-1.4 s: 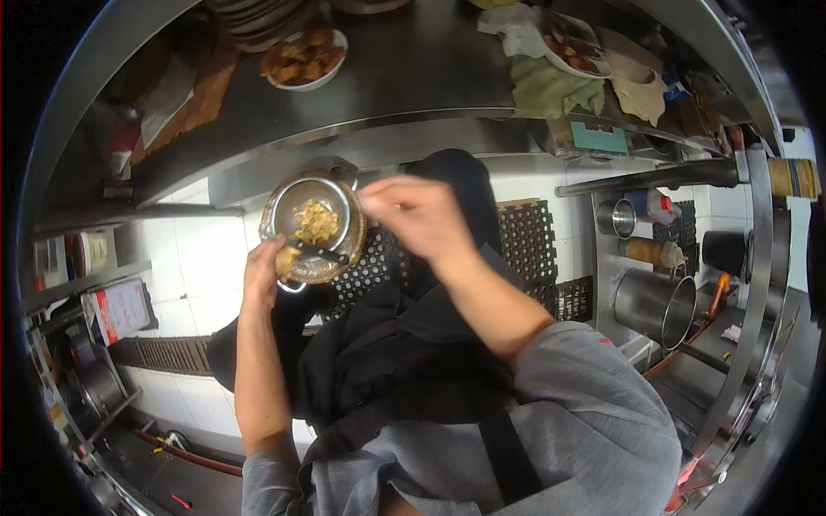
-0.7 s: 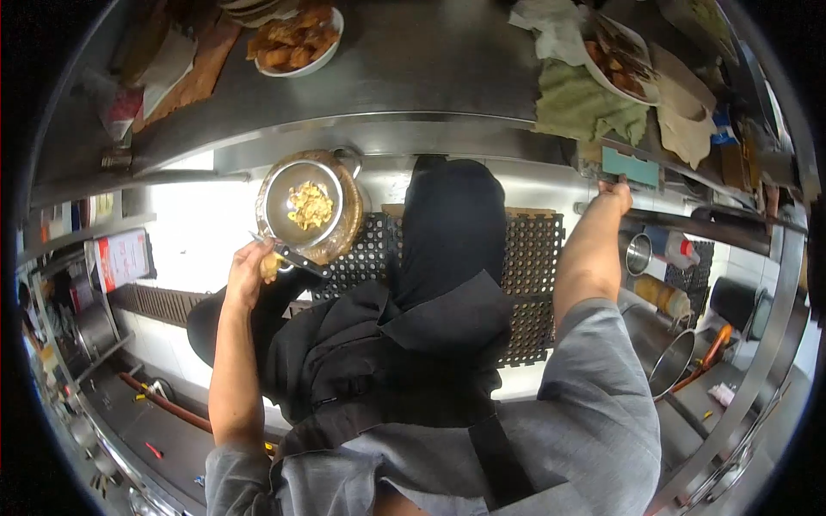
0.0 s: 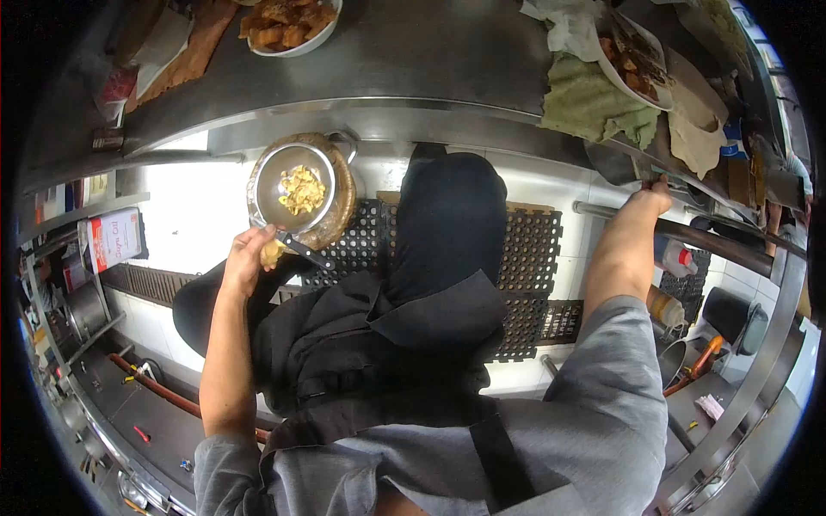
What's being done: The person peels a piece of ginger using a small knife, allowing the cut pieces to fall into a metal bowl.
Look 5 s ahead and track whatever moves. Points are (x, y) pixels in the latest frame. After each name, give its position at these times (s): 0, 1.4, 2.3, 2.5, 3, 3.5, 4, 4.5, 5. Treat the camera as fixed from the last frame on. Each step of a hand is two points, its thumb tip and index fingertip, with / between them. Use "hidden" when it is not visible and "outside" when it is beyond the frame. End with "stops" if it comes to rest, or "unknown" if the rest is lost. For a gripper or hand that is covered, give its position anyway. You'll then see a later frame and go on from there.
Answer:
piece of ginger: (271, 254) (235, 246) (241, 242) (241, 243) (243, 247) (263, 248) (261, 237) stops
small black-handled knife: (290, 241) (252, 230) (258, 226) (258, 227) (260, 233) (266, 233) (281, 217) stops
left hand: (271, 223)/(282, 229) (229, 219)/(241, 223) (234, 215)/(245, 224) (233, 215)/(244, 225) (238, 219)/(249, 228) (260, 223)/(266, 235) (255, 217)/(268, 221) stops
right hand: (659, 175)/(662, 169) outside outside/(238, 511) outside (232, 387)/(221, 377) (280, 252)/(268, 222) (291, 233)/(288, 210) stops

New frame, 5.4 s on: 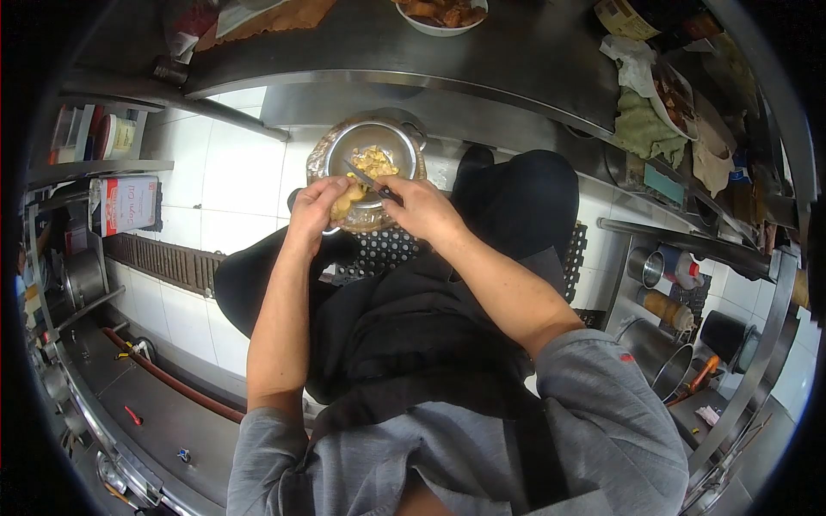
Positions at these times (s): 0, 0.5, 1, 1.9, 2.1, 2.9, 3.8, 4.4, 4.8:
small black-handled knife: (373, 183) (374, 184) (380, 169) (361, 197) (361, 195) (371, 177) (380, 172) (383, 179) (385, 178)
left hand: (344, 176)/(354, 181) (343, 179)/(352, 182) (332, 178)/(344, 166) (337, 201)/(346, 170) (339, 203)/(348, 172) (335, 195)/(351, 170) (353, 191)/(352, 171) (357, 200)/(358, 172) (357, 199)/(353, 167)
right hand: (385, 201)/(382, 182) (387, 201)/(383, 183) (386, 184)/(384, 172) (375, 208)/(364, 179) (374, 205)/(368, 177) (382, 189)/(370, 168) (389, 182)/(382, 170) (389, 183)/(382, 186) (389, 183)/(386, 188)

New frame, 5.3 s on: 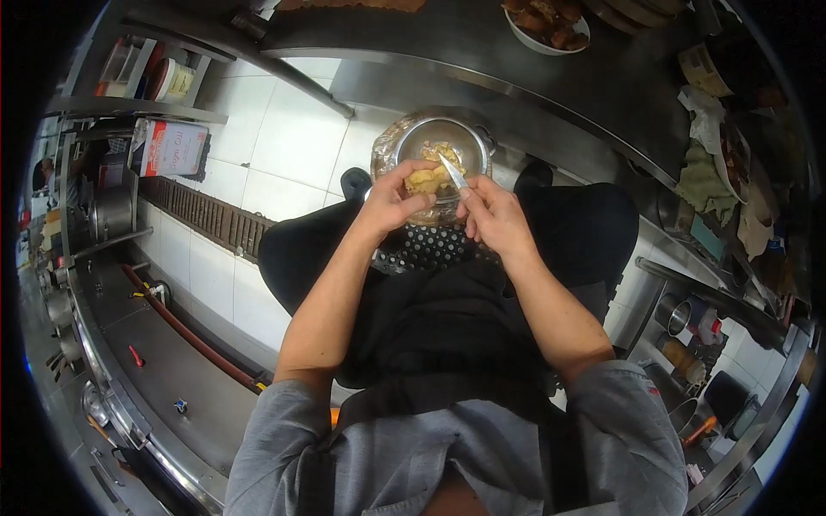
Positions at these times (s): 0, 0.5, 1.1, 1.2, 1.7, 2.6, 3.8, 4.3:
piece of ginger: (425, 181) (423, 178) (429, 186) (426, 182) (423, 174) (422, 174) stops
small black-handled knife: (460, 182) (459, 181) (459, 180) (458, 181) (458, 178) (451, 184) (438, 186) (432, 177)
left hand: (432, 197)/(436, 164) (432, 195)/(433, 162) (438, 202)/(441, 171) (439, 197)/(437, 168) (437, 189)/(433, 163) (437, 187)/(433, 161) (424, 176)/(421, 155) (428, 181)/(421, 160)
right hand: (463, 187)/(457, 191) (465, 187)/(458, 189) (461, 187)/(454, 195) (461, 188)/(455, 196) (460, 184)/(461, 196) (454, 189)/(453, 201) (452, 204)/(445, 179) (445, 196)/(437, 172)

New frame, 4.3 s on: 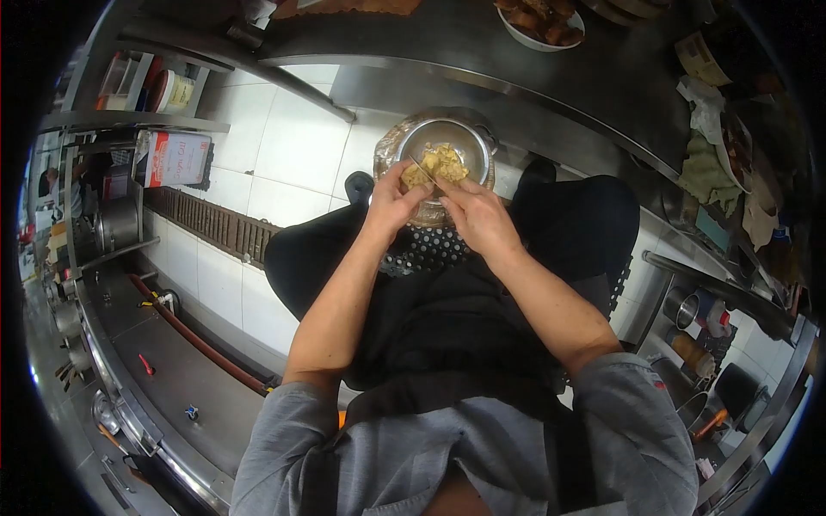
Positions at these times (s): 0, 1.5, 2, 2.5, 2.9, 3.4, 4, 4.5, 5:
small black-handled knife: (434, 179) (455, 178) (454, 175) (446, 180) (450, 180) (440, 178) (448, 179) (437, 182) (431, 174)
left hand: (429, 183)/(422, 162) (408, 184)/(422, 159) (422, 189)/(433, 168) (427, 186)/(432, 168) (412, 174)/(420, 157) (419, 181)/(429, 165) (409, 161)/(416, 149) (416, 168)/(414, 148) (426, 175)/(420, 158)
right hand: (447, 197)/(438, 174) (460, 185)/(456, 192) (455, 183)/(454, 195) (447, 189)/(446, 200) (455, 190)/(456, 200) (445, 187)/(445, 199) (453, 194)/(452, 190) (454, 204)/(448, 178) (446, 191)/(441, 169)

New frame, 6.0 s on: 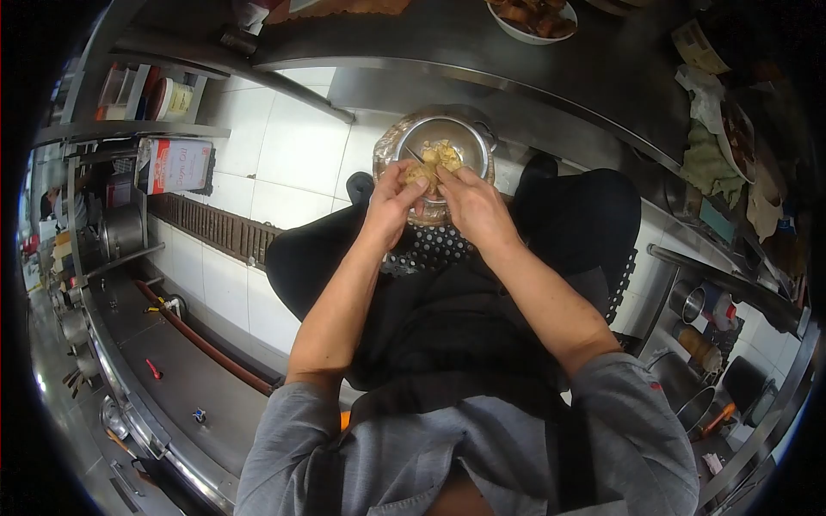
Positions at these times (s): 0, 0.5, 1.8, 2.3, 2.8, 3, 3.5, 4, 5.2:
small black-handled knife: (429, 169) (434, 174) (431, 179) (433, 174) (457, 170) (448, 172) (446, 177) (443, 169) (433, 170)
left hand: (423, 176)/(421, 161) (424, 173)/(418, 158) (393, 161)/(408, 150) (395, 161)/(406, 148) (388, 163)/(404, 147) (393, 167)/(408, 156) (396, 168)/(411, 157) (409, 168)/(422, 162) (410, 171)/(422, 161)
right hand: (446, 185)/(441, 165) (447, 192)/(443, 170) (448, 198)/(441, 172) (448, 193)/(442, 171) (462, 174)/(455, 177) (454, 181)/(451, 195) (452, 186)/(454, 203) (445, 179)/(446, 195) (441, 183)/(444, 197)

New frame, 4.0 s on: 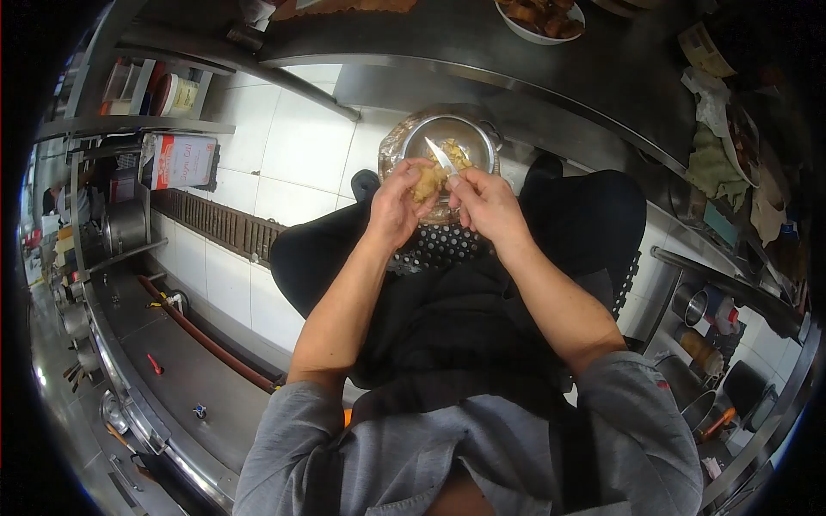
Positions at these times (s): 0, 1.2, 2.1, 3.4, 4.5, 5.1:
piece of ginger: (427, 182) (429, 182) (423, 166) (416, 169) (413, 168) (423, 170)
small black-handled knife: (449, 168) (440, 168) (458, 165) (444, 168) (436, 172) (435, 156)
left hand: (416, 166)/(429, 160) (417, 169)/(428, 160) (401, 153)/(421, 150) (398, 156)/(416, 154) (399, 153)/(414, 150) (415, 155)/(428, 153)
right hand: (451, 178)/(452, 194) (447, 182)/(450, 195) (460, 178)/(463, 161) (451, 180)/(443, 190) (441, 183)/(440, 199) (438, 171)/(436, 185)

